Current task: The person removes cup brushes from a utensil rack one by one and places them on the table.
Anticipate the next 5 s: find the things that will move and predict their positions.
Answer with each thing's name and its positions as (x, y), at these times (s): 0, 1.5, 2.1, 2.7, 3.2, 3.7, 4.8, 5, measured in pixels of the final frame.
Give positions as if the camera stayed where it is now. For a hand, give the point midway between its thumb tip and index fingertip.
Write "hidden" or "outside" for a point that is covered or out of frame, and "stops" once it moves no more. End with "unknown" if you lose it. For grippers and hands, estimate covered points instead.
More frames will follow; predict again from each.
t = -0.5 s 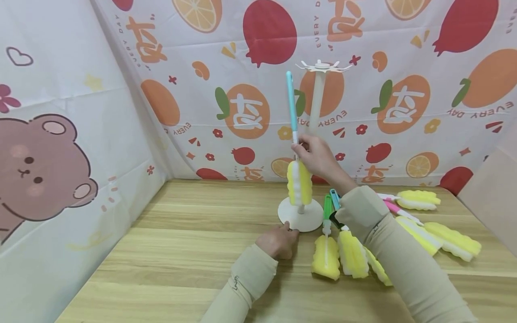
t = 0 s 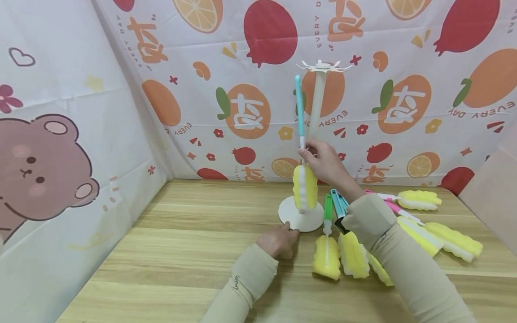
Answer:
yellow sponge cup brush with light blue handle: (302, 145) (316, 146) (326, 147) (334, 151) (336, 157) (338, 160) (336, 173) (337, 179)
right hand: (286, 151) (299, 150) (308, 151) (317, 154) (320, 159) (323, 160) (323, 172) (322, 176)

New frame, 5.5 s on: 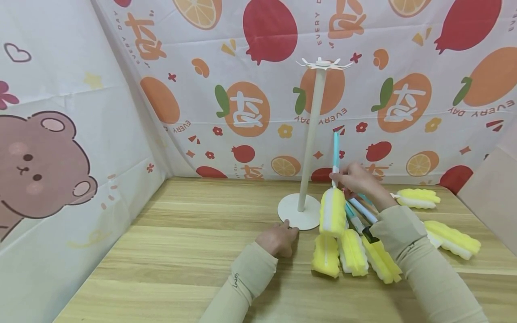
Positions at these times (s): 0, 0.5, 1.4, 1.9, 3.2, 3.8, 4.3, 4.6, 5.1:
yellow sponge cup brush with light blue handle: (334, 186) (334, 193) (333, 203) (331, 209) (327, 223) stops
right hand: (320, 183) (319, 190) (320, 200) (318, 204) (317, 216) (316, 214) (323, 204) stops

